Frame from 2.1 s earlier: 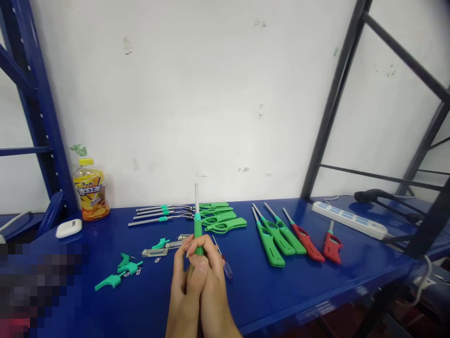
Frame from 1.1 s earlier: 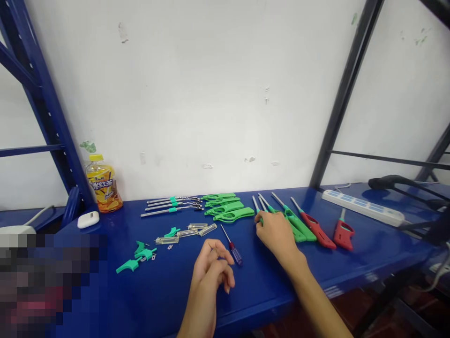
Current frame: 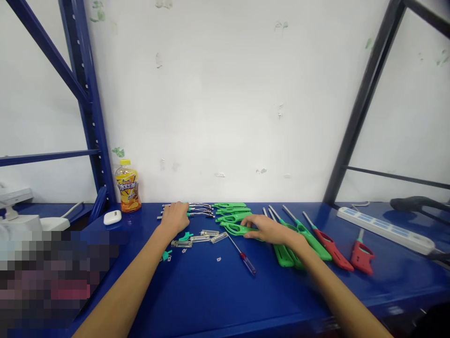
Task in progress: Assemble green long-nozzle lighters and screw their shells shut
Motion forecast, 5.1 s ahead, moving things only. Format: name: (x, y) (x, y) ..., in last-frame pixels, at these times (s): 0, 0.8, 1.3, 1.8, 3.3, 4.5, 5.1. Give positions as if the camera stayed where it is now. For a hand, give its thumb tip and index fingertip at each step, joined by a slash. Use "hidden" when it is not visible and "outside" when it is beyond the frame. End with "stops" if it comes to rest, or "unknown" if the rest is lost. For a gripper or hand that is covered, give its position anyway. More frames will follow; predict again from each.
green shell half, hollow base: (241, 232) (242, 237) (224, 281) (222, 282) (220, 280) (221, 281) (224, 286)
green shell half, cover: (241, 229) (242, 233) (229, 253) (251, 235) stops
metal nozzle with teal collar and wires: (186, 215) (188, 209) (194, 194) (191, 206) (177, 273) (181, 274) (180, 276)
left hand: (191, 215)/(189, 207) (190, 211)/(188, 202) (194, 196)/(198, 190) (191, 210)/(196, 200) (182, 274)/(187, 276) (189, 275)/(187, 280) (181, 260)/(186, 259)
right hand: (244, 236)/(242, 228) (245, 243)/(238, 228) (234, 262)/(226, 252) (236, 289)/(236, 285) (250, 294)/(237, 294) (224, 290)/(224, 288) (231, 287)/(225, 291)

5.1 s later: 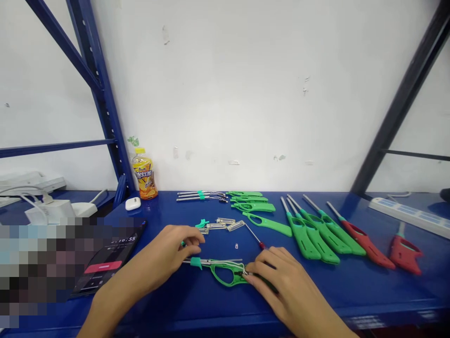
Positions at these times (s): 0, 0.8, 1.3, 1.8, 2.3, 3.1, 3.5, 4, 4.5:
teal plastic trigger: hidden hidden (173, 240) (187, 233) (229, 271) (234, 270) (235, 269) (235, 266) (235, 265)
left hand: (198, 245)/(203, 244) (179, 234)/(182, 239) (177, 238)/(182, 239) (184, 230)/(187, 232) (219, 259)/(223, 274) (223, 258)/(225, 271) (223, 259)/(226, 268) (221, 252)/(228, 265) (219, 255)/(230, 263)

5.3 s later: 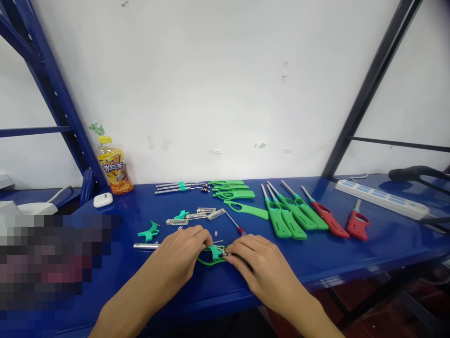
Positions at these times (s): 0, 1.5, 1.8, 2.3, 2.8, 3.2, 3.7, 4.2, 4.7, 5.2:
left hand: (196, 244)/(209, 250) (194, 244)/(209, 253) (199, 243)/(210, 254) (199, 245)/(210, 258) (207, 257)/(213, 257) (207, 257)/(210, 259) (207, 258)/(212, 259) (206, 261)/(210, 261) (206, 259)/(208, 261) (206, 257)/(207, 264)
right hand: (229, 256)/(224, 258) (229, 257)/(224, 259) (229, 257)/(224, 262) (228, 257)/(224, 261) (230, 258)/(223, 263) (229, 259)/(228, 266) (228, 261)/(224, 264) (225, 271)/(222, 265) (228, 262)/(219, 260) (227, 266)/(225, 265)

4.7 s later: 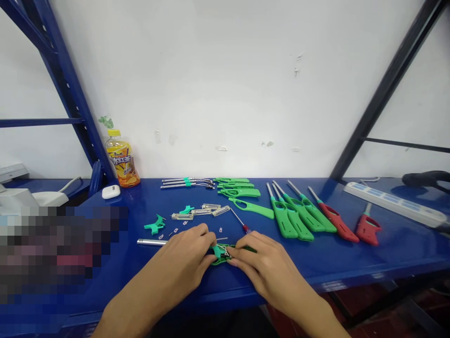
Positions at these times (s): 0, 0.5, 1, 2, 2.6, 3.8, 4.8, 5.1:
clear plastic fuel tank: (183, 217) (183, 217) (183, 217) (183, 217) (183, 216) (217, 216) (210, 222) (211, 225)
small metal valve lever: hidden hidden hidden (176, 231) (175, 224) (205, 212) (201, 212) (200, 216)
left hand: (211, 253)/(213, 256) (211, 251)/(212, 258) (201, 245)/(210, 247) (177, 223)/(175, 229) (174, 224)/(174, 232) (198, 216)/(205, 218) (192, 212)/(196, 217) (191, 216)/(193, 221)
right hand: (233, 257)/(225, 255) (233, 261)/(230, 260) (233, 261)/(233, 268) (235, 257)/(230, 256) (182, 214)/(182, 211) (210, 217)/(212, 215) (199, 231)/(207, 226) (198, 235)/(212, 235)

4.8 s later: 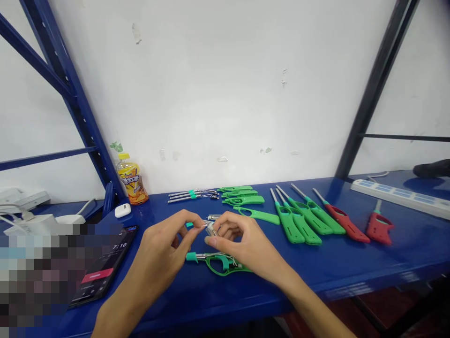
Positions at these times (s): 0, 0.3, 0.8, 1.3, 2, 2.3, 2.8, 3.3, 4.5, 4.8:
clear plastic fuel tank: (215, 233) (216, 236) (222, 246) (236, 236) (248, 244) (245, 244) (245, 242) stops
small metal valve lever: (205, 224) (205, 228) (211, 236) (226, 232) (238, 245) (235, 247) (235, 245) (236, 244) (234, 243) (233, 241)
left hand: (198, 225)/(202, 230) (197, 229)/(199, 234) (196, 234)/(193, 249) (214, 230)/(218, 222) (226, 245)/(234, 253) (225, 243)/(232, 249) (226, 242)/(233, 249) (226, 242)/(234, 250) (224, 241)/(224, 251) (224, 239)/(219, 249)
right hand: (205, 242)/(212, 237) (205, 247)/(217, 246) (217, 255)/(228, 254) (234, 242)/(231, 241) (248, 252)/(243, 248) (246, 252)/(241, 248) (245, 251)/(240, 245) (244, 249)/(240, 245) (247, 244)/(247, 245) (244, 240)/(245, 244)

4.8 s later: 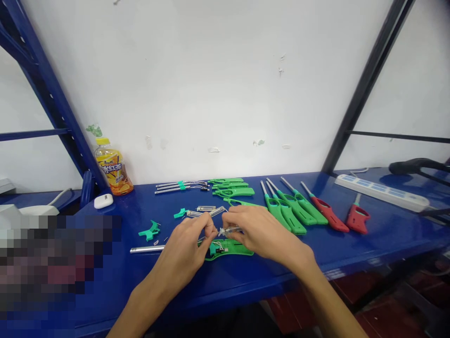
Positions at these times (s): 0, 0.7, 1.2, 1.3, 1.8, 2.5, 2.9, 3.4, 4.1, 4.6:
left hand: (212, 230)/(206, 240) (211, 230)/(198, 241) (215, 231)/(219, 233) (216, 230)/(219, 235) stops

